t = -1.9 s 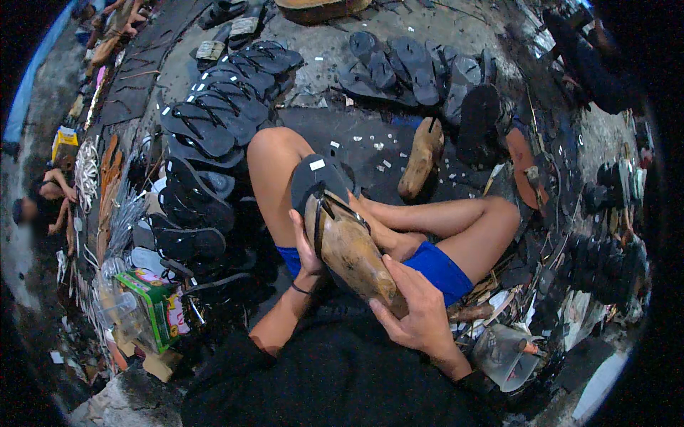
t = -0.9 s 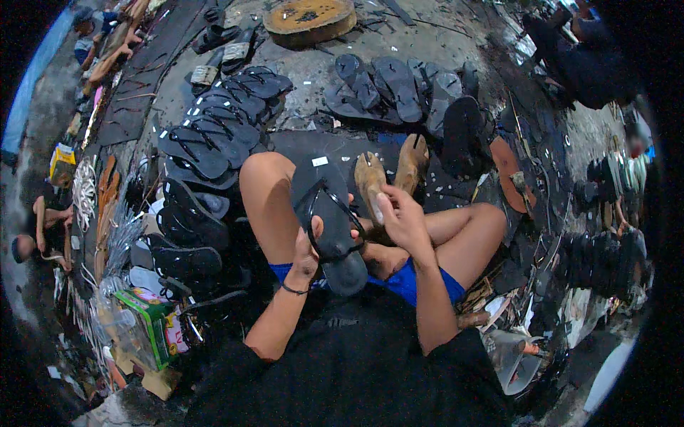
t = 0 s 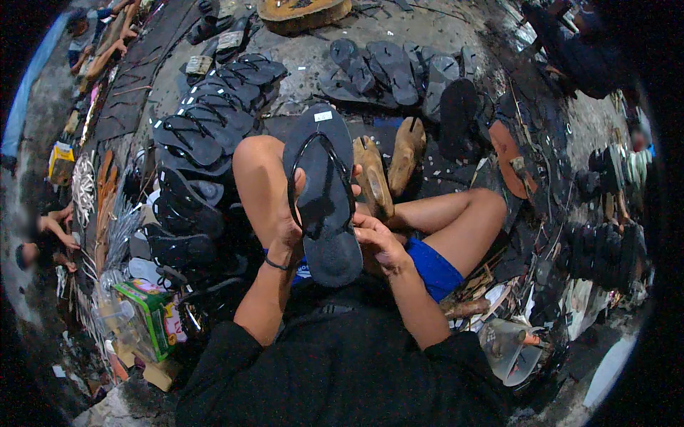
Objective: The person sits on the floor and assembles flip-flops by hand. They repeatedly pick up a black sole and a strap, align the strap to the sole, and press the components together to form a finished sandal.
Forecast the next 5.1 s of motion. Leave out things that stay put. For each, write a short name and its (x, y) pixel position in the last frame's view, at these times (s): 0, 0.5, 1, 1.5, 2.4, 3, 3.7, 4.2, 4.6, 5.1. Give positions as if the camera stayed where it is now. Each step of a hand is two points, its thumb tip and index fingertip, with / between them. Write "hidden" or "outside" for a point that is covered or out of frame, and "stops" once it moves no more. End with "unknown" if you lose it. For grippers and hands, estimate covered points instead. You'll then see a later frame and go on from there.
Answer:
wooden shoe last with toe slot: (371, 174) (372, 171) (344, 238) (336, 241) (322, 189) (317, 203) (320, 239) (387, 211) (407, 260) (422, 271)
black flip-flop with white sticker: (324, 196) (313, 185) (314, 190) (301, 200) (311, 182) (312, 192) (329, 223) (353, 194) (373, 232) (372, 236)
left hand: (292, 167)/(348, 169) (292, 172)/(323, 159) (283, 187)/(326, 178) (266, 206)/(315, 184) (295, 187)/(316, 174) (294, 219)/(309, 197) (282, 279)/(297, 230) (372, 274)/(336, 192) (350, 258)/(355, 263) (339, 293)/(350, 293)
right hand: (349, 228)/(337, 221) (377, 200)/(388, 184) (366, 295)/(382, 252) (357, 293)/(375, 252) (335, 244)/(362, 207) (342, 268)/(354, 219) (336, 282)/(326, 262) (363, 308)/(347, 229) (400, 301)/(372, 272) (397, 337)/(382, 286)

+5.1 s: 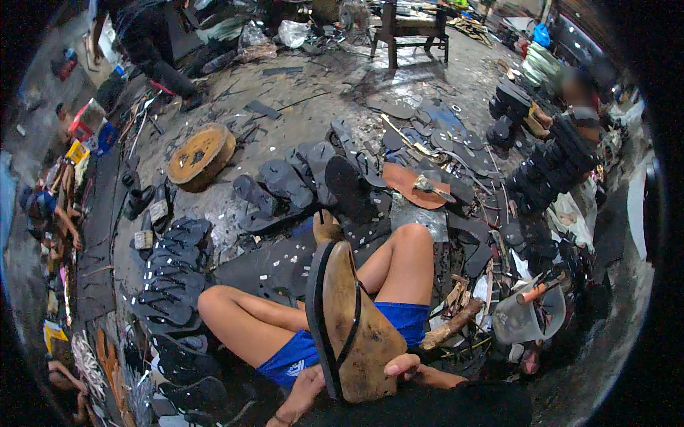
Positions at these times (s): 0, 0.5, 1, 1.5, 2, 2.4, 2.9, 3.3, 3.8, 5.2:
wooden shoe last with toe slot: (356, 326) (319, 316) (312, 317) (292, 310) (269, 254) (269, 254) (269, 254) (269, 254) (269, 254) (290, 251)
black flip-flop with white sticker: (324, 320) (310, 311) (297, 311) (225, 298) (293, 313) (185, 332) (178, 379) stops
black flip-flop with white sticker: (286, 184) (286, 184) (286, 184) (286, 184) (286, 184) (286, 184) (297, 188) (269, 307) (292, 352) (284, 335)
left hand: (327, 373)/(339, 369) (311, 360)/(295, 336) (303, 361)/(291, 338) (191, 294)/(211, 281) (259, 301)/(293, 281) (208, 356)/(184, 348) (249, 317)/(229, 303) (281, 315)/(262, 291) (309, 370)/(300, 343) (300, 352)/(299, 328)
right hand: (379, 379)/(348, 351) (309, 359)/(321, 305) (316, 362)/(320, 302) (318, 312)/(310, 291) (296, 267)/(286, 251) (285, 240)/(285, 230) (323, 209)/(324, 197) (330, 325)/(324, 296) (338, 362)/(311, 337) (288, 276)/(299, 257)

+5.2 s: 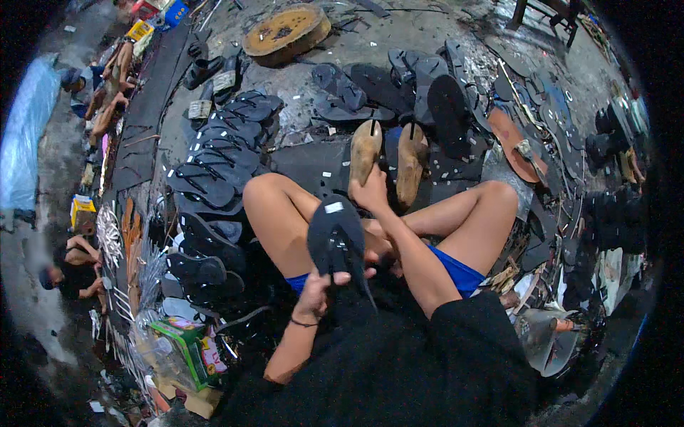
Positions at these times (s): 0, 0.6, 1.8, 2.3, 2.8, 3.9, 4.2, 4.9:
wooden shoe last with toe slot: (366, 153) (356, 244) (338, 225) (349, 280) (401, 249) (398, 237) hidden hidden
black flip-flop with white sticker: (340, 254) (325, 217) (328, 220) (359, 264) (375, 238) (379, 224) (372, 239) (379, 242)
left hand: (348, 278)/(354, 247) (307, 218)/(340, 205) (325, 245)/(338, 209) (305, 381)/(336, 259) (372, 266)/(354, 223) (356, 271)/(352, 237) (355, 279)/(353, 252) (356, 283)/(356, 267)
right hand: (354, 179)/(373, 162) (381, 292)/(396, 250) (367, 283)/(374, 239) (394, 312)/(379, 325) (419, 308)/(382, 240) (369, 269)/(379, 229) (365, 275)/(366, 249) (368, 287)/(366, 257)

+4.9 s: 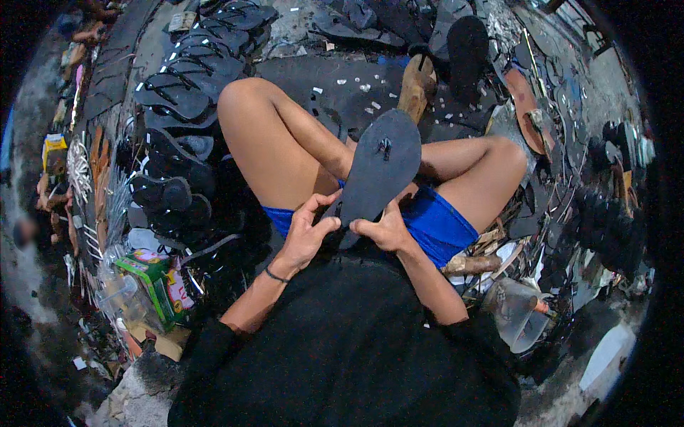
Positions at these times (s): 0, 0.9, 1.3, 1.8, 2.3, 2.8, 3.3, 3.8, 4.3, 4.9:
wooden shoe last with toe slot: hidden (365, 134) (374, 93) (371, 83) stops
black flip-flop with white sticker: (377, 176) (334, 136) (294, 108) (370, 127) (346, 95) (296, 100) (164, 210) (153, 227) stops
black flip-flop with white sticker: (467, 57) (467, 57) (467, 57) (467, 57) (467, 57) (467, 57) (465, 50) (433, 52) (368, 226) (365, 210)
left hand: (340, 222)/(341, 203) (292, 102)/(350, 87) (250, 79)/(319, 63) (360, 158)/(375, 150) (359, 135)/(355, 124) (313, 143)/(303, 128) (168, 213)/(137, 236) (387, 103)/(350, 56) (358, 252)/(361, 214) (342, 221)/(340, 190)
right hand: (352, 227)/(353, 193) (376, 185)/(396, 133) (380, 120)/(385, 97) (395, 73)/(391, 54) (370, 137)/(369, 131) (335, 141)/(331, 124) (454, 63)/(488, 52) (427, 84)/(440, 73) (408, 250)/(391, 215) (373, 221)/(374, 189)

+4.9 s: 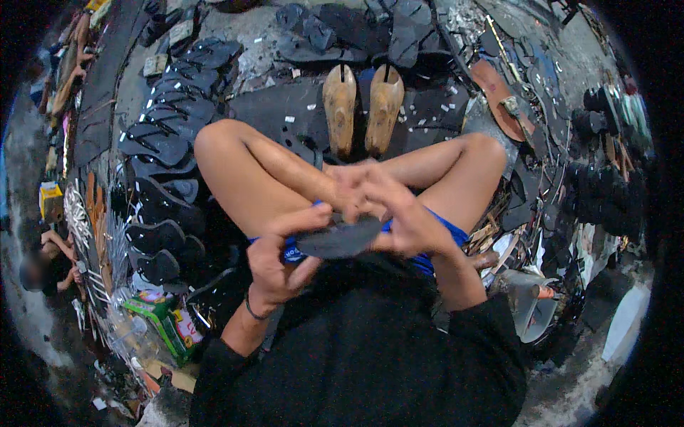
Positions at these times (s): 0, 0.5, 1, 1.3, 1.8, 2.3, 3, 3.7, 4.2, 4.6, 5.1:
wooden shoe last with toe slot: (384, 109) (389, 121) (296, 204) (291, 191) (322, 185) (295, 193) (321, 241) (314, 238) (283, 162) (401, 205) (433, 252)
black flip-flop with white sticker: (340, 235) (315, 194) (289, 203) (283, 189) (314, 174) (297, 177) (331, 223) (326, 219) (272, 152) (376, 188) (405, 232)
left hand: (321, 246)/(313, 219) (320, 198)/(338, 181) (257, 197)/(308, 170) (264, 186)/(305, 165) (302, 209)/(321, 162) (246, 214)/(303, 183) (267, 330)/(312, 231) (268, 333)/(301, 229) (318, 227)/(273, 154) (357, 190)/(344, 156) (377, 265)/(363, 280)
right hand: (353, 242)/(349, 212) (402, 137)/(395, 126) (323, 250)/(337, 203) (312, 232)/(328, 185) (323, 234)/(337, 167) (337, 269)/(349, 202) (372, 275)/(346, 271) (369, 274)/(344, 278) (330, 271)/(357, 185) (438, 237)/(380, 186) (461, 288)/(421, 236)

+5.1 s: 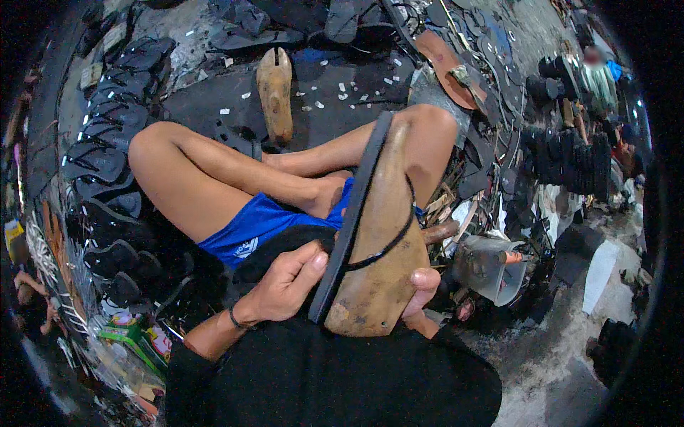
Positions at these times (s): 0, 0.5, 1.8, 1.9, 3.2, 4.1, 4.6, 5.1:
wooden shoe last with toe slot: (383, 237) (397, 228) (296, 126) (278, 126) (306, 72) stops
black flip-flop with white sticker: (351, 219) (369, 197) (225, 125) (210, 125) (292, 145) (126, 306) (165, 302) hidden
dark gray flip-flop: (342, 18) (342, 18) (342, 18) (342, 18) (342, 18) (342, 18) (346, 4) outside
left hand: (325, 258)/(315, 275) (310, 273)/(306, 280) (215, 212)/(214, 141) (168, 176)/(207, 115) (302, 172)/(301, 140) (134, 302)/(122, 324) (170, 301)/(166, 309) (185, 159)/(162, 138)
right hand: (420, 271)/(369, 219) (419, 268)/(370, 198) (293, 195)/(299, 111) (278, 195)/(291, 113) (294, 82)/(286, 65) (327, 52)/(333, 36) (333, 54)/(338, 37) (343, 73)/(357, 47)

